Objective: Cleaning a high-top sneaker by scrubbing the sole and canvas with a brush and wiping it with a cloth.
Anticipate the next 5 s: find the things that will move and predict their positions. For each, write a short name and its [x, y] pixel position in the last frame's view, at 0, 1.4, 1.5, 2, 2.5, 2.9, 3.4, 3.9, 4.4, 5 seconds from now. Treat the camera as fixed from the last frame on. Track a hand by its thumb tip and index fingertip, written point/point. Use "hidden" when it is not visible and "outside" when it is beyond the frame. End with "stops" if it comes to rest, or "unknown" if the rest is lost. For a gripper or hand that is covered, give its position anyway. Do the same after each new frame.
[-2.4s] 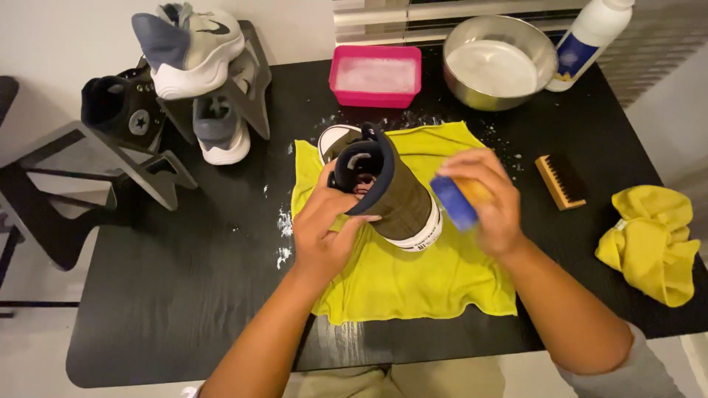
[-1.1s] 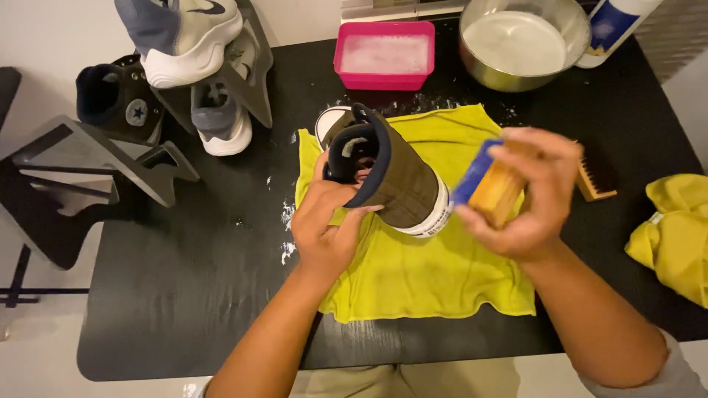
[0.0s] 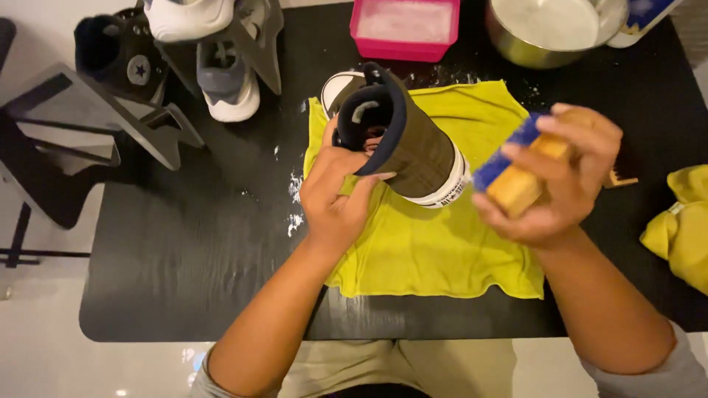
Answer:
olive high-top sneaker: [398, 142] [398, 141] [398, 139] [403, 148] [408, 153] [406, 151] [412, 151] [404, 144] [403, 139] [403, 147]
wooden brush with blue bristles: [520, 166] [510, 154] [521, 171] [496, 178] [498, 153] [518, 175] [518, 161] [494, 207] [498, 191] [490, 203]
left hand: [376, 163]/[378, 166] [382, 165]/[384, 167] [379, 164]/[385, 169] [394, 166]/[392, 169] [400, 169]/[399, 176] [390, 166]/[392, 171] [381, 167]/[388, 171] [384, 168]/[388, 171] [386, 167]/[387, 170] [388, 170]/[389, 176]
right hand: [467, 207]/[495, 159] [492, 191]/[497, 141] [533, 206]/[505, 148] [522, 202]/[474, 148] [527, 158]/[479, 128] [536, 182]/[481, 131] [517, 207]/[515, 130] [444, 247]/[465, 204] [448, 216]/[465, 193] [465, 250]/[475, 185]

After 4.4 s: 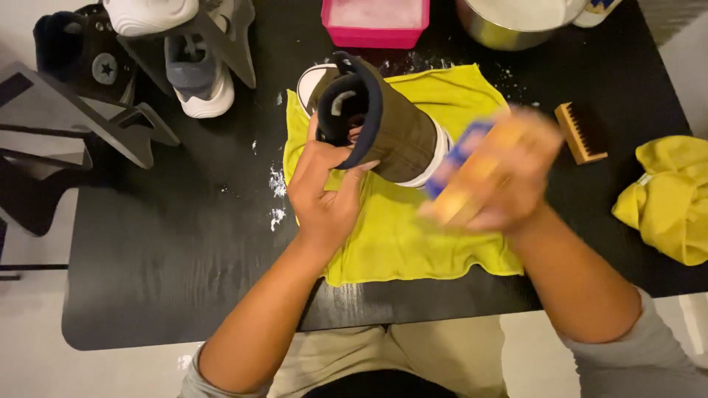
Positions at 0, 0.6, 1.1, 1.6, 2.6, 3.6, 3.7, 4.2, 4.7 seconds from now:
olive high-top sneaker: [378, 124] [379, 132] [378, 130] [374, 124] [374, 122] [385, 149] [382, 156] [387, 155] [374, 159]
wooden brush with blue bristles: [473, 171] [466, 184] [469, 176] [485, 148] [476, 152] [476, 177] [445, 151] [470, 150] [435, 143]
left hand: [363, 153]/[365, 156] [365, 156]/[367, 161] [366, 154]/[368, 158] [368, 142]/[360, 142] [360, 146]/[361, 149] [359, 158]/[347, 165] [364, 159]/[347, 166] [360, 165]/[346, 169] [351, 169]/[341, 169]
right hand: [426, 198]/[441, 175] [444, 231]/[450, 167] [451, 221]/[464, 151] [449, 189]/[463, 129] [431, 192]/[449, 146] [502, 200]/[457, 152] [469, 149]/[441, 133] [490, 159]/[450, 132] [437, 144]/[436, 133]

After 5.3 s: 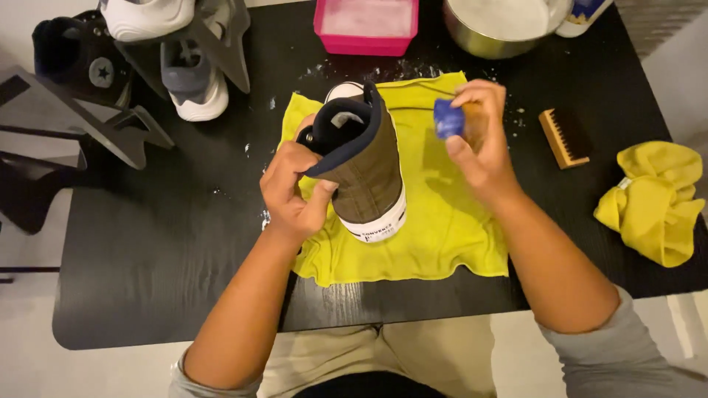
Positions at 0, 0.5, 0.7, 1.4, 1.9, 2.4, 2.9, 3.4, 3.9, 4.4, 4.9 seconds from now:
olive high-top sneaker: [358, 164] [365, 165] [372, 166] [398, 171] [366, 166] [344, 162] [353, 152] [356, 159] [353, 162] [339, 147] [351, 145]
wooden brush with blue bristles: [456, 118] [451, 125] [459, 141] [461, 151] stops
crumpled yellow cloth: [650, 201] [650, 201] [650, 201] [658, 193] [536, 172] [416, 171] [370, 241] [439, 251] [484, 214] [394, 213] [401, 281]
left hand: [332, 176]/[323, 172] [345, 184]/[342, 178] [354, 190]/[345, 181] [368, 197]/[357, 192] [332, 184]/[323, 184] [308, 181]/[315, 175] [334, 168]/[321, 173] [327, 165]/[314, 170] [326, 165]/[315, 169] [326, 159]/[310, 166] [321, 152]/[299, 152]
right hand: [443, 136]/[456, 109] [431, 148]/[463, 118] [449, 171]/[471, 127] [628, 210]/[672, 187] [548, 166]/[542, 161] [438, 190]/[429, 165] [362, 290]/[351, 262] [460, 217]/[458, 192] [505, 183]/[491, 157] [363, 268]/[366, 227] [423, 299]/[405, 245]

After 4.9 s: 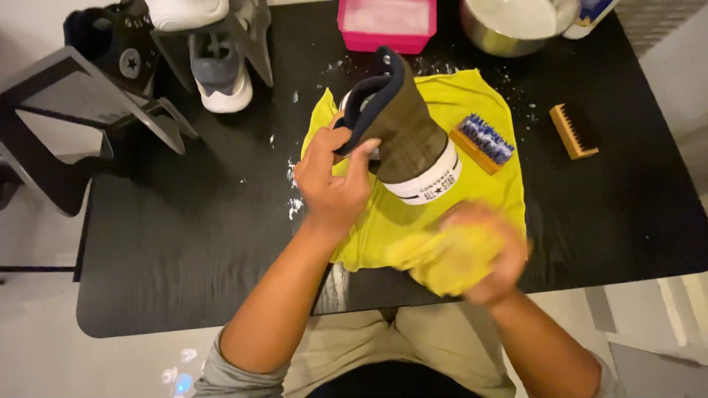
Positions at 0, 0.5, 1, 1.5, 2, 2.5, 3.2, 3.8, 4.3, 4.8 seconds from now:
olive high-top sneaker: [400, 130] [400, 140] [370, 114] [360, 132] [343, 113] [374, 143] [475, 155] [403, 125] [391, 126] [393, 126]
wooden brush with blue bristles: [482, 144] [482, 144] [482, 144] [482, 144] [482, 144] [482, 144] [482, 144] [482, 144] [482, 144] [490, 118]
crumpled yellow cloth: [448, 256] [471, 137] [395, 195] [466, 138] [374, 180] [615, 183] [630, 189] stops
left hand: [371, 136]/[352, 137] [372, 145]/[357, 148] [334, 136]/[322, 139] [294, 138]/[308, 142] [320, 148]/[326, 144] [322, 151]/[322, 142] [458, 155]/[435, 158] [406, 185]/[388, 126] [400, 159]/[378, 121] [406, 160]/[375, 120]
right hand: [469, 273]/[451, 224] [484, 155]/[475, 116] [393, 246]/[368, 225] [489, 128]/[495, 110] [377, 275]/[349, 240] [662, 190]/[694, 160] [423, 221]/[482, 142] [446, 115]/[434, 100] [481, 169]/[494, 119] [495, 119]/[509, 112]

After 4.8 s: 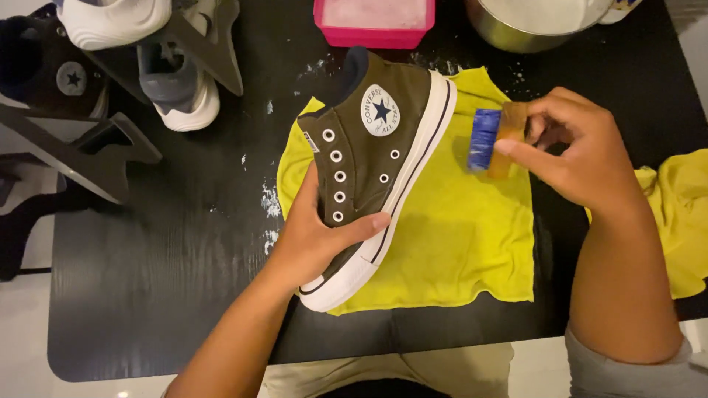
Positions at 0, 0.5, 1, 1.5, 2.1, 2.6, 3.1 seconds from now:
olive high-top sneaker: [372, 166] [346, 158] [363, 173] [346, 169] [359, 164] [370, 177] [365, 175]
wooden brush with blue bristles: [496, 140] [507, 117] [532, 108] [516, 114] [520, 115] [526, 147] [512, 142]
left hand: [384, 217]/[351, 151] [338, 201]/[365, 186] [307, 193]/[403, 188] [295, 173]/[386, 171] [363, 197]/[342, 152] [374, 215]/[370, 172] [366, 205]/[366, 171]
right hand: [502, 143]/[520, 134] [568, 86]/[493, 89] [605, 84]/[534, 83] [582, 90]/[517, 93] [582, 102]/[522, 92] [547, 195]/[532, 114] [537, 166]/[527, 112]

